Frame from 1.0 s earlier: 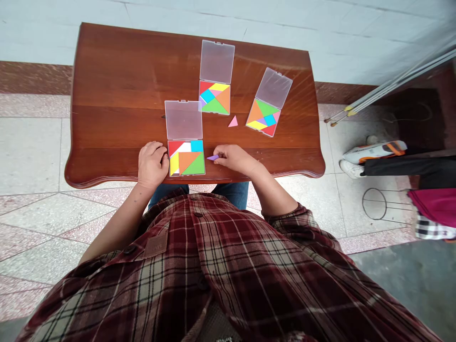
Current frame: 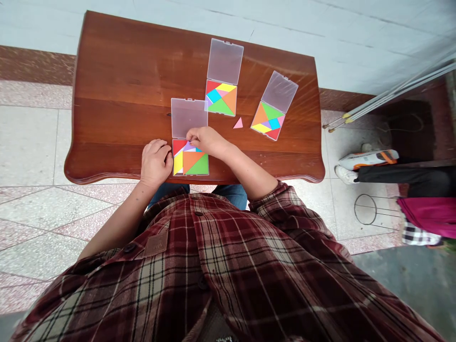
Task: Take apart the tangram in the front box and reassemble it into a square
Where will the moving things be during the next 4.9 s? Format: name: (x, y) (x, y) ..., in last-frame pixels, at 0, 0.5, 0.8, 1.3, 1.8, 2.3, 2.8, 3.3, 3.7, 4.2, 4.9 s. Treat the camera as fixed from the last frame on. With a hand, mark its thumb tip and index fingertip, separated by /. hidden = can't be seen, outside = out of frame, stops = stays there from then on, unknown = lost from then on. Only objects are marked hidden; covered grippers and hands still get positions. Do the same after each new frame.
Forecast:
right hand: (194, 143)/(187, 144) (198, 142)/(192, 143) (197, 140)/(192, 142) (197, 139)/(190, 141) (195, 147)/(190, 145) (194, 147)/(192, 146) (197, 147)/(195, 150) (198, 146)/(192, 147) (201, 149)/(195, 150) (203, 148)/(194, 148) (201, 148)/(196, 152)

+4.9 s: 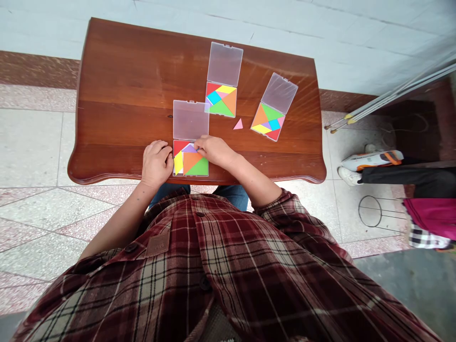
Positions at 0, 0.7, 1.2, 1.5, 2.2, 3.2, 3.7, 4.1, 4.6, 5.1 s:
yellow parallelogram: (179, 163) (179, 163) (177, 163) (178, 163) (180, 162) (179, 168) (179, 167) (229, 142) (235, 146) (235, 146)
left hand: (171, 156)/(174, 152) (170, 155)/(175, 153) (168, 156)/(175, 153) (168, 156)/(175, 152) (179, 172)/(179, 161) (162, 159)/(166, 153) (164, 158)/(168, 152) (163, 159)/(168, 152) (176, 161)/(176, 155) (176, 161)/(177, 154)
right hand: (201, 149)/(196, 153) (197, 152)/(191, 151) (182, 161)/(178, 156) (179, 165)/(181, 153) (189, 162)/(185, 161) (211, 165)/(206, 165) (179, 175)/(179, 162) (226, 149)/(229, 142) (195, 163)/(189, 152) (192, 150)/(188, 144)

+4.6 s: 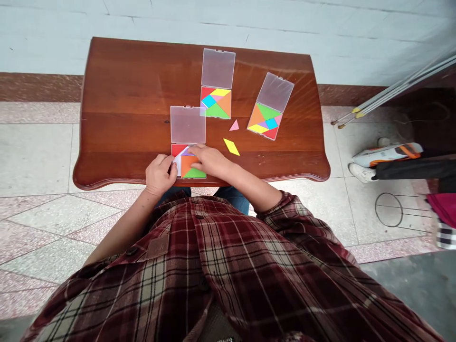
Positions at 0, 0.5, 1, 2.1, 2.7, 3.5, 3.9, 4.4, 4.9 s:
small purple triangle: (186, 153) (186, 152) (183, 153) (223, 150) stops
large orange triangle: (187, 163) (187, 163) (187, 163) (186, 165) (183, 166) (229, 151) stops
blue square: hidden hidden hidden hidden hidden (197, 150) (208, 145) (220, 140) (225, 144)
right hand: (193, 166)/(187, 156) (190, 154)/(186, 148) (182, 154)/(184, 145) (192, 158)/(185, 152) (189, 161)/(187, 159) (201, 152)/(195, 148) (199, 150)/(196, 148) (228, 135)/(222, 131) (202, 170)/(191, 158)

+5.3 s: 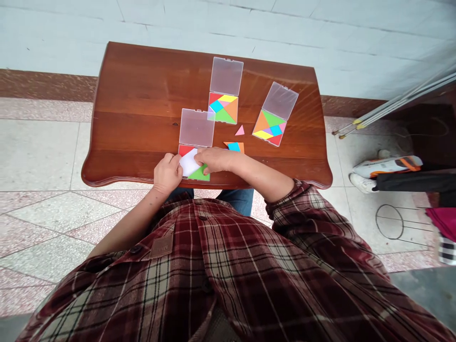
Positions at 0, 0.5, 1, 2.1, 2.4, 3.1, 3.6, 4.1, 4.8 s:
large green triangle: (199, 174) (203, 150) (239, 142) (239, 147) stops
medium red triangle: (184, 150) (184, 150) (184, 150) (185, 153) (185, 153) (183, 154) (185, 153) (173, 146) (173, 142)
left hand: (177, 165)/(180, 159) (176, 164)/(178, 158) (176, 164)/(178, 158) (184, 168)/(183, 152) (184, 168)/(183, 152) (185, 169)/(185, 153) (185, 168)/(183, 156) (186, 166)/(185, 155) (171, 144)/(177, 138)
right hand: (206, 173)/(201, 169) (209, 152)/(210, 150) (231, 146)/(229, 143) (190, 156)/(191, 151) (189, 151)/(189, 148) (188, 152)/(188, 143) (189, 157)/(191, 142) (185, 156)/(187, 148) (205, 167)/(204, 164)

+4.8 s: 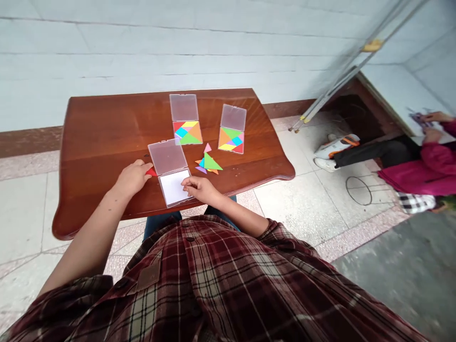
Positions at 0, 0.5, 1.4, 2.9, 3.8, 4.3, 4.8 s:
medium red triangle: (152, 172) (142, 172) (119, 183) hidden (223, 164) stops
left hand: (150, 174)/(154, 167) (144, 175)/(140, 170) (162, 186)/(158, 173) (161, 165)/(160, 156) (163, 163)/(155, 153) stops
right hand: (186, 188)/(184, 186) (202, 195)/(200, 193) (206, 200)/(203, 197) (210, 170)/(212, 156) (190, 197)/(183, 195) (192, 194)/(187, 196) (204, 169)/(201, 161)

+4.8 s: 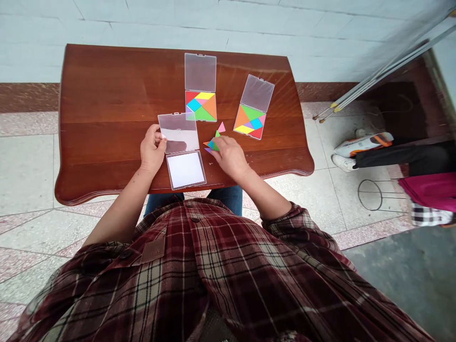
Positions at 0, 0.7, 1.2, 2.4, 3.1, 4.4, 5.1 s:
large green triangle: (216, 143) (216, 140) (219, 135) (197, 165) (200, 160) (187, 174) (187, 181)
right hand: (211, 151)/(209, 142) (219, 146)/(215, 139) (225, 139)/(220, 139) (199, 163)/(203, 160) (199, 166)/(204, 164) (189, 167)/(184, 171) (190, 174)/(184, 176)

